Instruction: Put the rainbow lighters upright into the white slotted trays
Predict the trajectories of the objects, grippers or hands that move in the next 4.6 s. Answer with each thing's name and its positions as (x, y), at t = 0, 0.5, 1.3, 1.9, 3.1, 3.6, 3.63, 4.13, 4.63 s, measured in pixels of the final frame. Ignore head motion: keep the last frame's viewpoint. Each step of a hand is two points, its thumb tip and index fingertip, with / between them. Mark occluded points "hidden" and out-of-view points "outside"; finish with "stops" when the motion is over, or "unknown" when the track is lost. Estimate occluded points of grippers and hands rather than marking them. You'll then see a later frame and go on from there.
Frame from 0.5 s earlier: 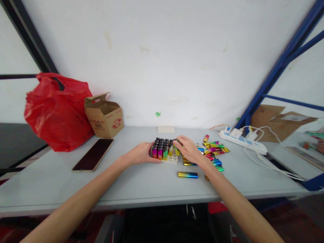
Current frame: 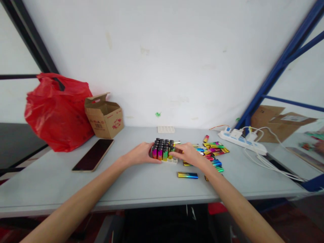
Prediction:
silver-gold lighter: hidden (185, 141) (180, 139) (183, 138) (176, 149) (172, 152) (172, 152) (168, 154) (168, 154)
red-gold lighter: (206, 139) (206, 139) (206, 139) (206, 139) (206, 139) (206, 139) (206, 139) (208, 137) (188, 129)
right hand: (168, 154)/(175, 157) (182, 141)/(180, 140) (180, 136)/(180, 134) (179, 134)/(181, 142) (170, 153)/(174, 155) (169, 154)/(176, 155) (170, 152)/(177, 154) (204, 136)/(208, 134) (184, 127)/(184, 130)

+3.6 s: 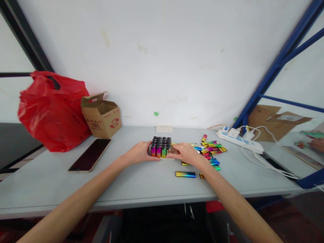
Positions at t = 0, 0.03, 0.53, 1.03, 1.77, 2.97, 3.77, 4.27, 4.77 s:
red-gold lighter: (204, 138) (204, 138) (206, 136) (186, 128) (179, 135) (172, 144) stops
blue-gold lighter: hidden hidden hidden hidden hidden (201, 144) (184, 132) (184, 138) (180, 142)
right hand: (167, 153)/(174, 154) (168, 151)/(175, 154) (203, 135)/(206, 133) (182, 126)/(182, 129) (176, 133)/(174, 139) (196, 148)/(195, 146) (182, 125)/(181, 130) (177, 135)/(183, 144) (174, 139)/(179, 146)

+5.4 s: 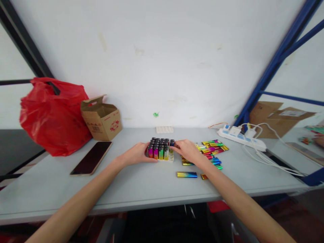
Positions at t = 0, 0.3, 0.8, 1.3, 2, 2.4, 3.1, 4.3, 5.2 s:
green-gold lighter: hidden (215, 141) (218, 143) (196, 132) (183, 135) (184, 140) (178, 144) (169, 148) (169, 148)
green-gold lighter: hidden hidden hidden hidden hidden hidden hidden (178, 145) (187, 134)
right hand: (170, 147)/(176, 150) (181, 137)/(184, 143) (218, 146)/(212, 143) (198, 134)/(195, 133) (179, 133)/(179, 138) (178, 137)/(185, 145) (174, 143)/(182, 149) (178, 145)/(176, 143) (184, 130)/(183, 136)

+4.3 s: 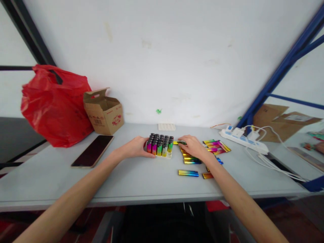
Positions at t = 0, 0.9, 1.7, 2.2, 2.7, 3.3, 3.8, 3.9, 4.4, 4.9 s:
white slotted tray: (159, 155) (167, 153) stops
green-gold lighter: (179, 143) (190, 132) (189, 136) (180, 144) (178, 145) stops
blue-gold lighter: (188, 173) (188, 173) (188, 173) (188, 173) (188, 173) (189, 173) (194, 141) (192, 137) stops
left hand: (156, 157)/(152, 148) (164, 156)/(157, 148) stops
right hand: (179, 143)/(178, 141) (187, 128)/(186, 134) (183, 133)/(186, 141) (178, 141)/(185, 148) (175, 147)/(181, 150) (196, 177)/(193, 172) (195, 134)/(192, 136) (190, 131)/(188, 134) (184, 134)/(189, 145) (185, 135)/(186, 141)

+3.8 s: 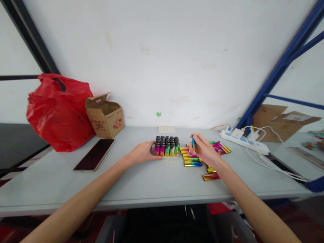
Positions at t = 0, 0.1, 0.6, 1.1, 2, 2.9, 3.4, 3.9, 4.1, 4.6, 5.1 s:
white slotted tray: (167, 155) (166, 155) (166, 155) (166, 155) (166, 155) (161, 150) (181, 136) stops
white slotted tray: (167, 129) (167, 129) (167, 129) (167, 129) (167, 129) (174, 129) (188, 144) (166, 157) (166, 157) (172, 152) (171, 153)
blue-gold lighter: (193, 143) (191, 139) (191, 140) (190, 138) (177, 150) (191, 131) stops
left hand: (163, 158)/(156, 149) (163, 158)/(156, 150) (163, 158)/(156, 150) (163, 158)/(156, 149) (163, 158)/(157, 149) (158, 151)/(150, 146) (179, 139)/(172, 135) (159, 151)/(155, 141) (158, 167)/(156, 149) (165, 161)/(163, 151) (163, 162)/(160, 151)
right hand: (193, 136)/(191, 138) (189, 133)/(187, 137) (184, 136)/(189, 147) (185, 137)/(186, 143) (175, 150)/(182, 154) (185, 132)/(181, 133) (202, 154)/(202, 158) (182, 164)/(179, 159) (196, 172)/(193, 155) (197, 156)/(194, 145) (224, 144)/(224, 142)

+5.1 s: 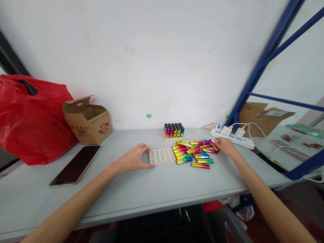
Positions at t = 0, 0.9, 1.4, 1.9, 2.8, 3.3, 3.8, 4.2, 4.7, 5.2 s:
silver-gold lighter: (216, 144) (172, 140) (167, 142) (154, 149) (152, 146) stops
magenta-gold lighter: hidden (215, 146) (215, 146) (215, 146) (213, 143) (213, 139) (188, 129) (169, 139) (167, 144) (160, 145)
right hand: (215, 142)/(215, 141) (166, 137)/(174, 147) (164, 140)/(166, 147) (152, 146)/(157, 150) (210, 143)/(211, 140) (211, 141)/(210, 140) (183, 127)/(184, 135) (163, 137)/(169, 145) (159, 141)/(167, 149) (156, 144)/(160, 149)

